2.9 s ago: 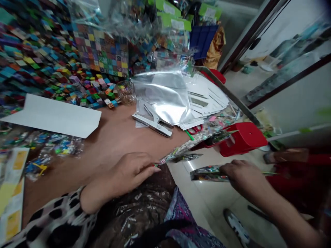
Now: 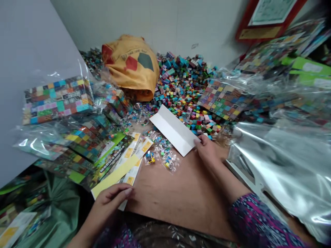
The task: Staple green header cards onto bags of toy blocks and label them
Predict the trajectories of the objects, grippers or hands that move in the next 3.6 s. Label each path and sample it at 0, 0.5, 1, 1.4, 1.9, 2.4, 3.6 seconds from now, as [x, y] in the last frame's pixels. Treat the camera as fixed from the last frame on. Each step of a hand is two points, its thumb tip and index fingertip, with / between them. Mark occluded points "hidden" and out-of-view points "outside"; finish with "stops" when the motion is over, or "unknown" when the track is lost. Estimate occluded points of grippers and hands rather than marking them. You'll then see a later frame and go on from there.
folded white cards: [174, 130] [167, 126] [163, 129] [160, 130] stops
stack of yellow label strips: [124, 169] [124, 166] [126, 166] [123, 167] [123, 166] [118, 168] [119, 159]
left hand: [132, 191]/[134, 191] [127, 189]/[128, 181] [124, 190]/[129, 180] [127, 202]/[128, 182] [123, 200]/[126, 184] [124, 218]/[127, 187] [154, 163]/[157, 155]
right hand: [192, 138]/[193, 140] [185, 131]/[189, 139] unknown

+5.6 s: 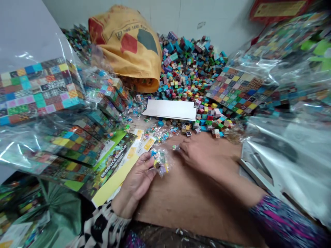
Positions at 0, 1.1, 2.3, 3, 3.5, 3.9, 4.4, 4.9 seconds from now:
bunch of small toy figure packets: [160, 160] [151, 162] [153, 157] [138, 166] [134, 168] [126, 168] [126, 163] [150, 168]
left hand: [157, 159]/[152, 154] [144, 156]/[145, 149] [151, 151]/[148, 148] [135, 159]/[129, 147] [126, 162]/[126, 149] [118, 164]/[119, 150] [118, 156]/[123, 146] [147, 162]/[140, 143]

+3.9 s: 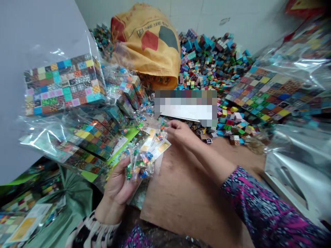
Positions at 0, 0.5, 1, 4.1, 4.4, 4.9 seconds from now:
bunch of small toy figure packets: [140, 164] [141, 160] [167, 169] [80, 214] [78, 221] [152, 201]
clear bag of colorful toy blocks: [64, 85] [64, 85] [64, 85] [11, 74] outside [237, 161]
left hand: [133, 159]/[134, 145] [133, 152]/[138, 142] [167, 163]/[158, 141] [79, 214]/[90, 187] [76, 214]/[92, 184] [161, 193]/[153, 143]
right hand: [166, 129]/[166, 130] [164, 138]/[167, 138] [180, 161]/[179, 152] [57, 76]/[70, 54] [99, 57]/[132, 29] [252, 177]/[272, 156]

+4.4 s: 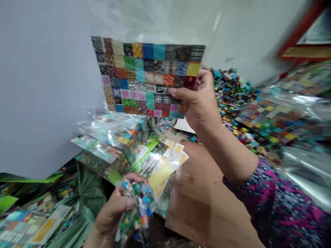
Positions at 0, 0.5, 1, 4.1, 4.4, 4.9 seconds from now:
bunch of small toy figure packets: [136, 209] [195, 198] [222, 210] [222, 238] [218, 230] [215, 222]
clear bag of colorful toy blocks: [147, 77] [273, 175] [295, 196] [279, 211] [278, 205] [273, 200]
left hand: [137, 202]/[139, 181] [207, 189]/[186, 152] [242, 203]/[213, 158] [238, 233]/[211, 179] [235, 222]/[209, 177] [229, 211]/[204, 171]
right hand: [171, 91]/[192, 77] [276, 189]/[291, 172] [283, 212]/[282, 176] [283, 231]/[266, 196] outside outside/[284, 174]

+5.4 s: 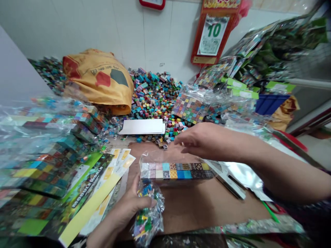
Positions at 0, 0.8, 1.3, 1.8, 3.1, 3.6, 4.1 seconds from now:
bunch of small toy figure packets: [148, 215] [148, 215] [168, 191] [205, 148] [196, 160] [198, 157] [191, 169]
clear bag of colorful toy blocks: [177, 172] [174, 173] [173, 173] [191, 175] [191, 179] [191, 180] [185, 180]
right hand: [185, 146]/[178, 149] [173, 152]/[183, 151] [204, 165]/[206, 176] [215, 174]/[210, 179] [212, 169]/[203, 172] [213, 171]/[209, 175] [202, 168]/[197, 162]

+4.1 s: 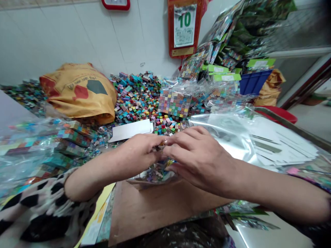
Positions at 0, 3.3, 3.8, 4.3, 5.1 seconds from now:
bunch of small toy figure packets: [163, 164] [154, 160] [165, 158] [157, 162] [159, 164]
clear bag of colorful toy blocks: [158, 176] [156, 173] [166, 167] [159, 175] [164, 173]
right hand: [170, 162]/[166, 157] [164, 162]/[159, 160] [160, 183]/[150, 187] [165, 156]/[156, 152] [166, 156]/[161, 160]

